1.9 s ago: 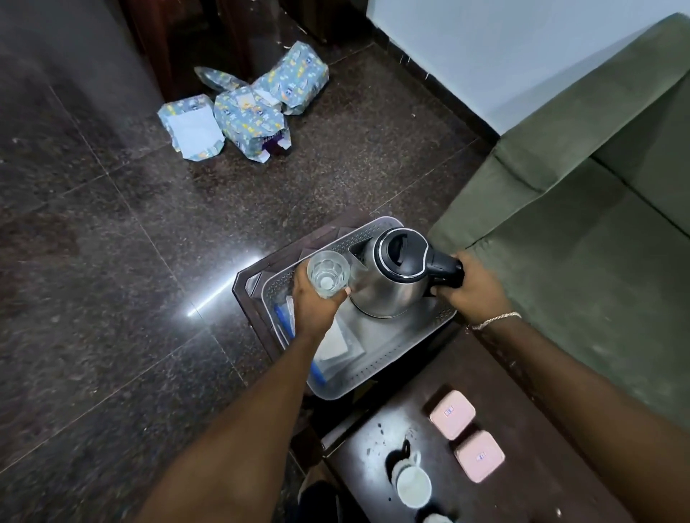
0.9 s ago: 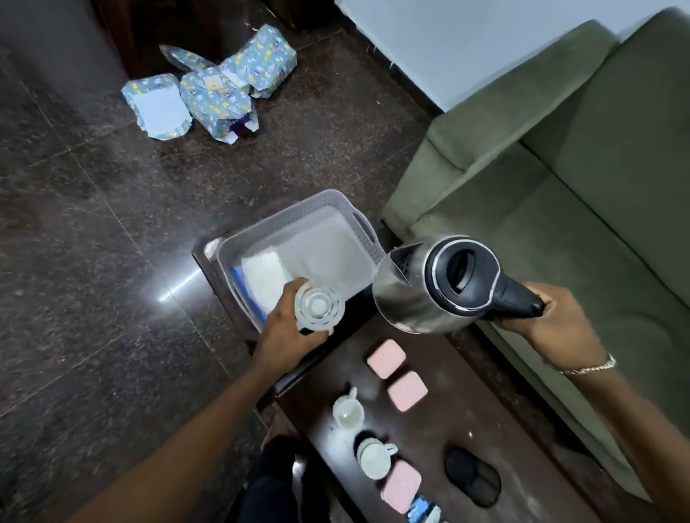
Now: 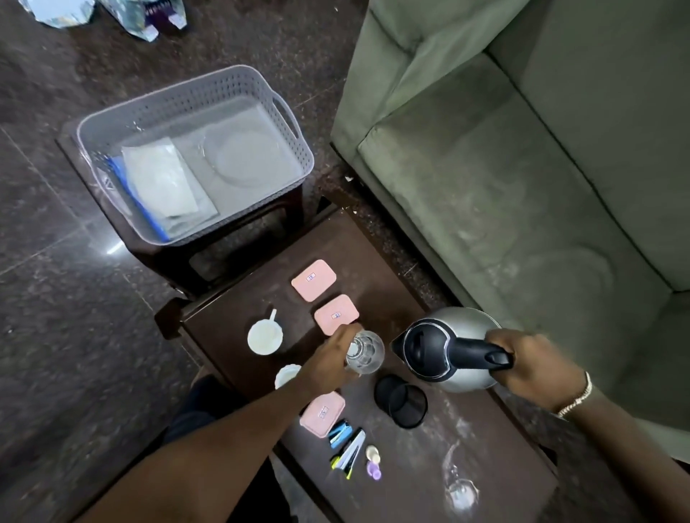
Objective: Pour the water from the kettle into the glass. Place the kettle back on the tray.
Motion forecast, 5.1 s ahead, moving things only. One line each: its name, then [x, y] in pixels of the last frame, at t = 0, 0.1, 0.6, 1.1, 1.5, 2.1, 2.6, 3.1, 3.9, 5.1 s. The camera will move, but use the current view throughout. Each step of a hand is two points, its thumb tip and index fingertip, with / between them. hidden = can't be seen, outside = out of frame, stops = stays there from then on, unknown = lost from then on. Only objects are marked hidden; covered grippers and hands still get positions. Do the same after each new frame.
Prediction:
steel kettle with black handle: [451, 349] [445, 353] [448, 360] [449, 370] [453, 371] [454, 372] [451, 367] [443, 364] [455, 368] [295, 176]
left hand: [355, 375]/[361, 330] [356, 377]/[363, 330] [360, 378]/[365, 330] [361, 379]/[366, 332] [361, 378]/[366, 331] [361, 377]/[366, 333] [361, 378]/[365, 332] [361, 381]/[366, 336] [391, 398]/[377, 330] [271, 221]/[243, 147]
right hand: [505, 372]/[505, 365] [497, 374]/[496, 365] [451, 382]/[471, 370] [440, 382]/[459, 372] [439, 381]/[455, 369] [438, 380]/[455, 368] [453, 384]/[473, 375] [484, 381]/[477, 362] [508, 399]/[502, 377] [364, 189]/[369, 181]

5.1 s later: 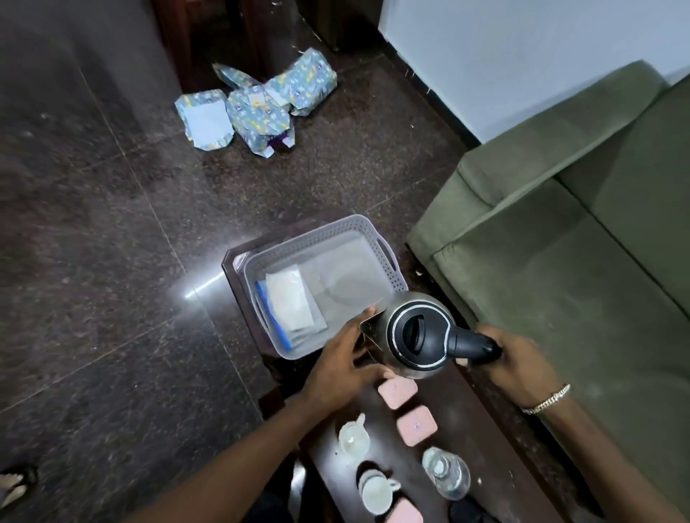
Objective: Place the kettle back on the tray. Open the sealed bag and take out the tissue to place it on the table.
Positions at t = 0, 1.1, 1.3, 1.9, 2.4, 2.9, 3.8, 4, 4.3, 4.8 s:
steel kettle with black handle: [412, 335] [354, 254] [351, 258] stops
clear zip bag with blue seal: [290, 305] [290, 305] [290, 305] [298, 307] [334, 310] [460, 416] outside outside outside outside
white folded tissue: [289, 299] [289, 299] [289, 299] [299, 302] [334, 290] [480, 406] outside hidden hidden hidden
left hand: [393, 371]/[374, 309] [330, 271]/[325, 230] [304, 280]/[303, 243] [298, 285]/[282, 283] [353, 294]/[336, 295] [462, 375]/[452, 380] outside outside outside outside
right hand: [470, 359]/[478, 362] [379, 267]/[386, 259] [389, 275]/[403, 248] [320, 339]/[325, 334] [333, 334]/[338, 335] [499, 404]/[492, 449] outside outside outside outside

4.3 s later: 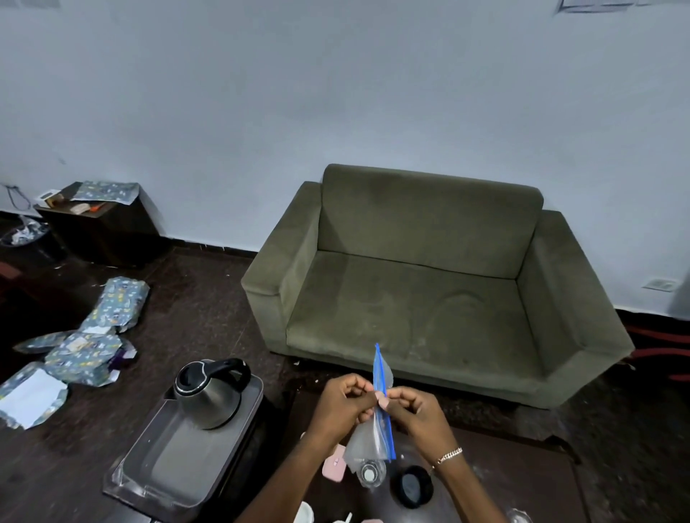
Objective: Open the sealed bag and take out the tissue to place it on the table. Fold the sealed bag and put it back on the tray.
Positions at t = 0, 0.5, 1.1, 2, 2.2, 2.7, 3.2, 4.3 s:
clear zip bag with blue seal: [374, 421] [395, 408] [374, 393] [369, 448] [376, 450] [343, 450] [342, 443] [367, 439]
white folded tissue: hidden hidden [365, 377] hidden hidden [378, 430] [423, 426] [421, 475]
left hand: [378, 396]/[375, 397] [366, 400]/[383, 380] [379, 428]/[401, 399] [348, 417]/[356, 408] [352, 432]/[365, 415] [319, 436]/[331, 422] [317, 437]/[322, 427] [334, 440]/[342, 421]
right hand: [380, 400]/[376, 401] [410, 411]/[414, 423] [376, 396]/[357, 374] [364, 426]/[356, 436] [369, 432]/[360, 440] [394, 428]/[387, 399] [448, 423]/[439, 415] [439, 471]/[436, 468]

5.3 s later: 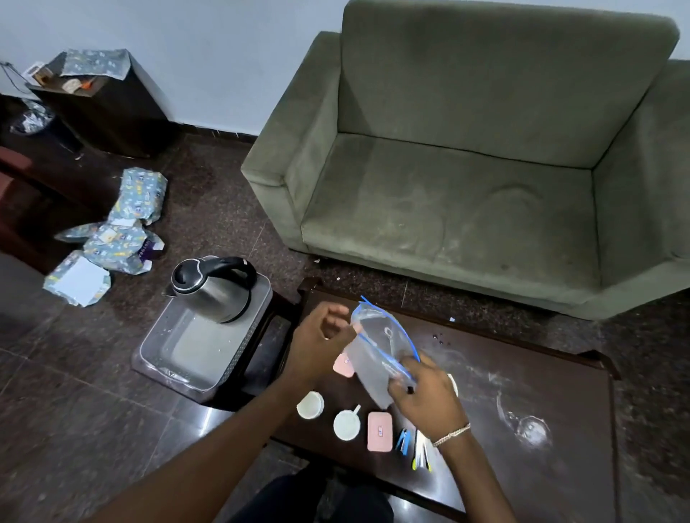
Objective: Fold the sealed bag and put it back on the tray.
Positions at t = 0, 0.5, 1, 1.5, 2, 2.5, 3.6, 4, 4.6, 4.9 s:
clear zip bag with blue seal: [379, 352] [381, 372] [388, 346] [382, 345] [383, 360] [389, 381] [342, 370] [302, 360] [194, 349] [190, 349]
left hand: [360, 327]/[346, 313] [360, 375]/[353, 368] [369, 372]/[361, 369] [350, 363]/[326, 301] [353, 367]/[354, 335] [362, 368]/[354, 371] [309, 339]/[299, 333] [271, 376]/[276, 348] [152, 359]/[165, 335] [154, 352]/[171, 331]
right hand: [397, 383]/[400, 381] [422, 357]/[423, 367] [444, 289]/[435, 288] [412, 357]/[434, 317] [423, 378]/[422, 351] [432, 391]/[425, 371] [374, 380]/[372, 354] [315, 379]/[314, 355] [214, 357]/[215, 348] [210, 367]/[209, 362]

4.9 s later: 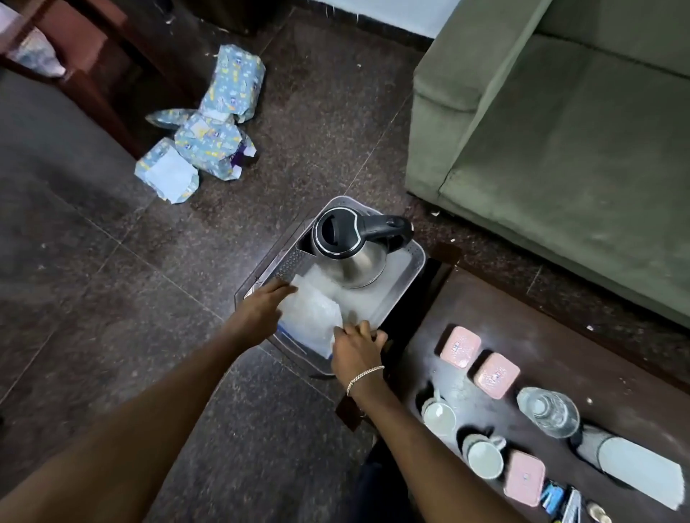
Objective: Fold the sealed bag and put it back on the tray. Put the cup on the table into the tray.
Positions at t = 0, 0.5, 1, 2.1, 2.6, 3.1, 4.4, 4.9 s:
clear zip bag with blue seal: [309, 316] [319, 314] [334, 329] [320, 318] stops
white cup: [439, 417] [439, 417] [439, 417] [441, 418] [386, 374] [305, 284] [303, 269] [303, 269]
white cup: [483, 457] [483, 457] [483, 457] [480, 454] [427, 392] [360, 307] [366, 300] [366, 300]
left hand: [274, 316]/[294, 292] [281, 321]/[300, 305] [313, 325]/[323, 312] [445, 438]/[444, 407] [397, 401]/[387, 355] [310, 304]/[305, 268] [328, 299]/[318, 277] [453, 371]/[466, 326]
right hand: [340, 354]/[337, 346] [339, 338]/[339, 340] [359, 354]/[358, 350] [474, 495]/[483, 455] [414, 417]/[430, 376] [350, 326]/[373, 294] [388, 334]/[412, 304] [482, 394]/[502, 362]

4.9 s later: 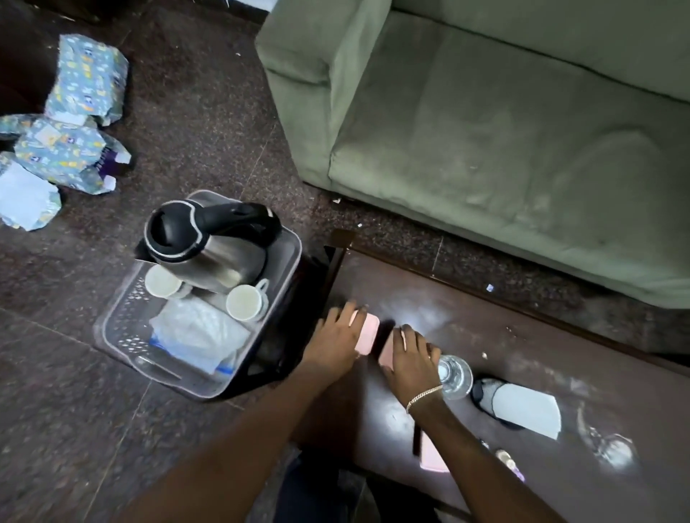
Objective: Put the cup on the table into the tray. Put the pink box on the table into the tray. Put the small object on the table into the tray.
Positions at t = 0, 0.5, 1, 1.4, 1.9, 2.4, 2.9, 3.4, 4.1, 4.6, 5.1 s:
pink box: [363, 332] [363, 340] [231, 346] [152, 336] [159, 331] [156, 325] [150, 325] stops
pink box: [392, 349] [390, 355] [268, 363] [212, 357] [218, 357] [216, 354] [226, 357] stops
pink box: [433, 455] [433, 455] [433, 455] [433, 455] [433, 455] [433, 455] [433, 455] [433, 455] [442, 450] [363, 429] [181, 351]
white and yellow stapler: [483, 463] [483, 463] [483, 463] [483, 463] [483, 463] [483, 463] [483, 463] [483, 462] [482, 461] [437, 442] [281, 362]
left hand: [354, 358]/[360, 309] [346, 354]/[368, 318] [216, 382]/[226, 313] [139, 373]/[154, 310] [130, 336]/[163, 300] [126, 339]/[144, 305] [200, 348]/[194, 335] [414, 473]/[409, 423] [436, 473]/[441, 419] [361, 459]/[362, 389] [176, 389]/[180, 321]
right hand: [385, 376]/[400, 338] [394, 383]/[402, 340] [253, 411]/[280, 343] [193, 395]/[222, 334] [202, 392]/[220, 339] [200, 383]/[218, 330] [266, 397]/[290, 359] [465, 468]/[473, 460] [485, 482]/[493, 478] [436, 462]/[449, 463] [271, 377]/[288, 387]

